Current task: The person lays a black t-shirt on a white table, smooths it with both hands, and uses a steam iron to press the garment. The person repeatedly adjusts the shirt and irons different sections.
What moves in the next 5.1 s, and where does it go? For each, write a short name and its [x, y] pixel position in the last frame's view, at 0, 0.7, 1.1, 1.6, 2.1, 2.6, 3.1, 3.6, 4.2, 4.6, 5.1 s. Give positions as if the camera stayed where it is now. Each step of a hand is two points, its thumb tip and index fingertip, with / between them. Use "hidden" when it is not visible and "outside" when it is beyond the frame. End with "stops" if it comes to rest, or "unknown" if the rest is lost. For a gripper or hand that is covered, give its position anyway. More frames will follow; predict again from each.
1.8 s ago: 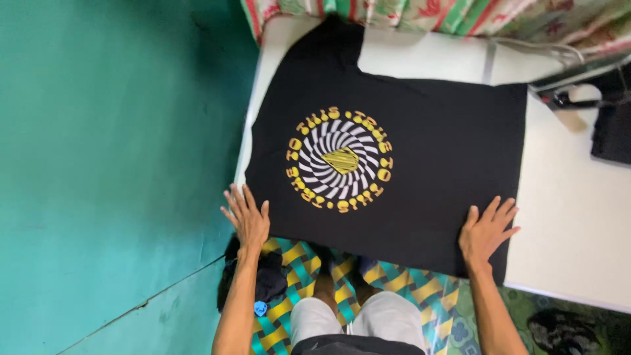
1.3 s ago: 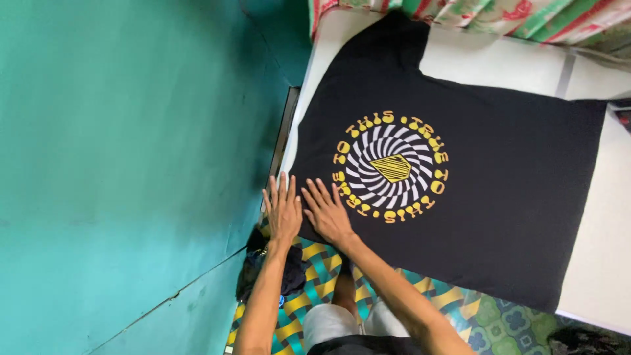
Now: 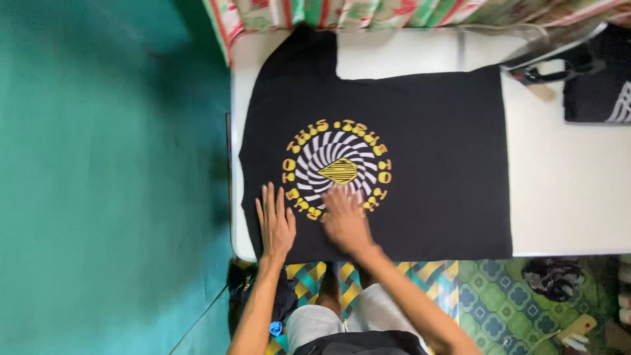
left hand: [289, 208]/[282, 187] [327, 210]/[318, 186] [305, 201]/[298, 180] [400, 194]/[398, 172] [357, 176]/[343, 160] [298, 173]/[282, 153] [315, 175]/[307, 152] [265, 161]/[251, 142] [266, 159]/[252, 140] [264, 161]/[250, 142] [286, 132]/[275, 108]
right hand: [327, 219]/[325, 192] [428, 213]/[447, 192] [458, 198]/[464, 177] [403, 188]/[406, 165] [427, 172]/[434, 149] [484, 149]/[505, 131] [418, 154]/[425, 131] [277, 169]/[274, 145] [305, 142]/[305, 116] [311, 132]/[311, 109] [333, 134]/[330, 111]

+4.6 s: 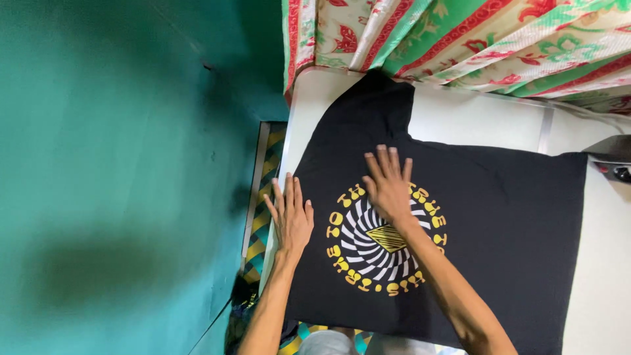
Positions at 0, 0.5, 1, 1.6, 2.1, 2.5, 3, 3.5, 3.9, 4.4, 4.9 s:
black t-shirt with round yellow and white print: [432, 236] [432, 236] [432, 236] [432, 236] [425, 226] [410, 224] [415, 228] stops
left hand: [307, 201]/[297, 178] [335, 172]/[328, 146] [355, 174]/[348, 147] [348, 155]/[335, 131] [340, 151]/[325, 127] [335, 153]/[321, 130] [343, 152]/[337, 129] [376, 160]/[373, 134] [412, 173]/[421, 145] [413, 222]/[408, 201] [435, 248]/[447, 227]
right hand: [362, 177]/[366, 153] [385, 183]/[386, 158] [424, 195]/[431, 172] [550, 179]/[561, 160] [574, 139]/[570, 136] [583, 139]/[578, 143] [570, 137]/[565, 132] [552, 178]/[571, 156] [509, 183]/[524, 159] [477, 222]/[483, 198] [449, 250]/[456, 226]

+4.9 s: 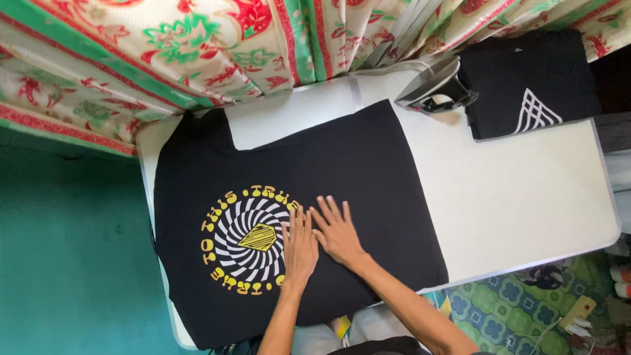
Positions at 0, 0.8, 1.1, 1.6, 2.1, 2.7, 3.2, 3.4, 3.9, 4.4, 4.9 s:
left hand: [312, 234]/[309, 212] [265, 296]/[251, 282] [274, 290]/[254, 283] [280, 304]/[264, 287] [345, 298]/[332, 275] [327, 302]/[315, 281] [286, 314]/[268, 299] [265, 323]/[249, 304] [182, 328]/[172, 309] stops
right hand: [314, 231]/[312, 208] [374, 263]/[378, 240] [381, 262]/[391, 240] [415, 264]/[428, 243] [378, 274]/[380, 251] [351, 278]/[348, 256] [292, 310]/[287, 288] [291, 305]/[284, 284] [198, 338]/[189, 318] [287, 300]/[294, 272] [244, 320]/[239, 300]

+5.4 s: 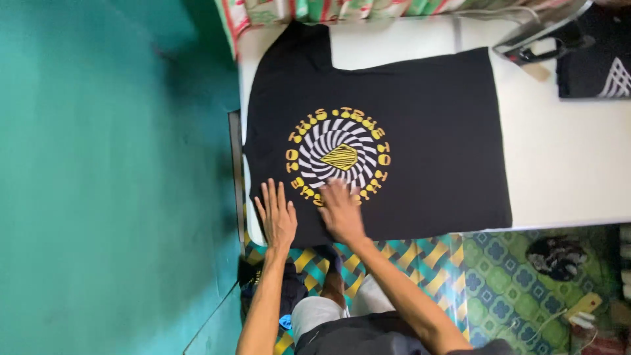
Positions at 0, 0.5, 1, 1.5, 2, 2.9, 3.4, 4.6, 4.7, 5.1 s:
left hand: [290, 202]/[281, 182] [298, 199]/[289, 180] [300, 197]/[292, 178] [380, 205]/[379, 186] [311, 185]/[293, 170] [369, 155]/[366, 135] [324, 153]/[312, 135] [256, 144]/[244, 127] [254, 143]/[243, 126] [254, 139]/[243, 122]
right hand: [319, 208]/[320, 186] [456, 200]/[472, 184] [438, 204]/[446, 183] [380, 202]/[385, 180] [441, 184]/[454, 164] [372, 155]/[369, 136] [398, 132]/[402, 113] [322, 127]/[321, 103] [320, 120]/[321, 96] [279, 124]/[275, 102]

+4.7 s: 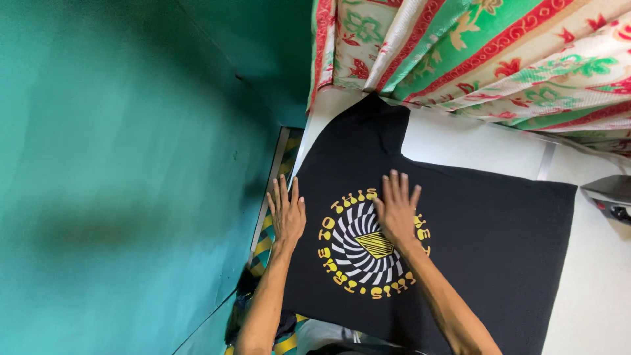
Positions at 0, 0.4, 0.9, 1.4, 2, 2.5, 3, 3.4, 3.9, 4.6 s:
left hand: [301, 197]/[296, 177] [303, 194]/[298, 175] [342, 178]/[340, 156] [343, 174]/[340, 151] [346, 175]/[342, 151] [333, 204]/[330, 182] [334, 265]/[332, 240] [416, 321]/[423, 299] [366, 292]/[358, 271] [339, 239]/[328, 218]
right hand: [374, 198]/[383, 175] [332, 185]/[334, 163] [374, 199]/[379, 177] [456, 199]/[472, 178] [529, 212]/[550, 199] [542, 264]/[565, 254] [506, 317]/[515, 298] [433, 321]/[445, 301] [472, 328]/[496, 314] [518, 292]/[543, 279]

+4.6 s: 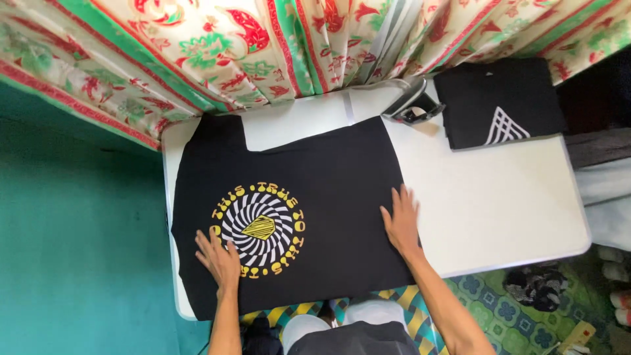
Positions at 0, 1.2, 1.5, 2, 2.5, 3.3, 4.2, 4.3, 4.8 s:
black t-shirt with round yellow and white print: [292, 215] [293, 209] [293, 209] [293, 209] [308, 199] [307, 205] [303, 210] [305, 214] [310, 208]
steam iron: [414, 104] [414, 104] [419, 106] [406, 162] [271, 292] [275, 278] [293, 278] [322, 267] [276, 286]
left hand: [230, 243]/[212, 230] [229, 181]/[206, 175] [287, 222]/[262, 207] [247, 272]/[228, 260] [223, 309]/[213, 308] [217, 319]/[213, 325] [210, 317]/[204, 323] [209, 320]/[202, 324] [221, 311]/[207, 283]
right hand: [382, 209]/[395, 189] [399, 146]/[420, 137] [413, 122]/[425, 113] [406, 167]/[413, 173] [276, 298]/[286, 287] [272, 277]/[281, 263] [290, 278]/[302, 267] [319, 265]/[331, 260] [275, 295]/[284, 284]

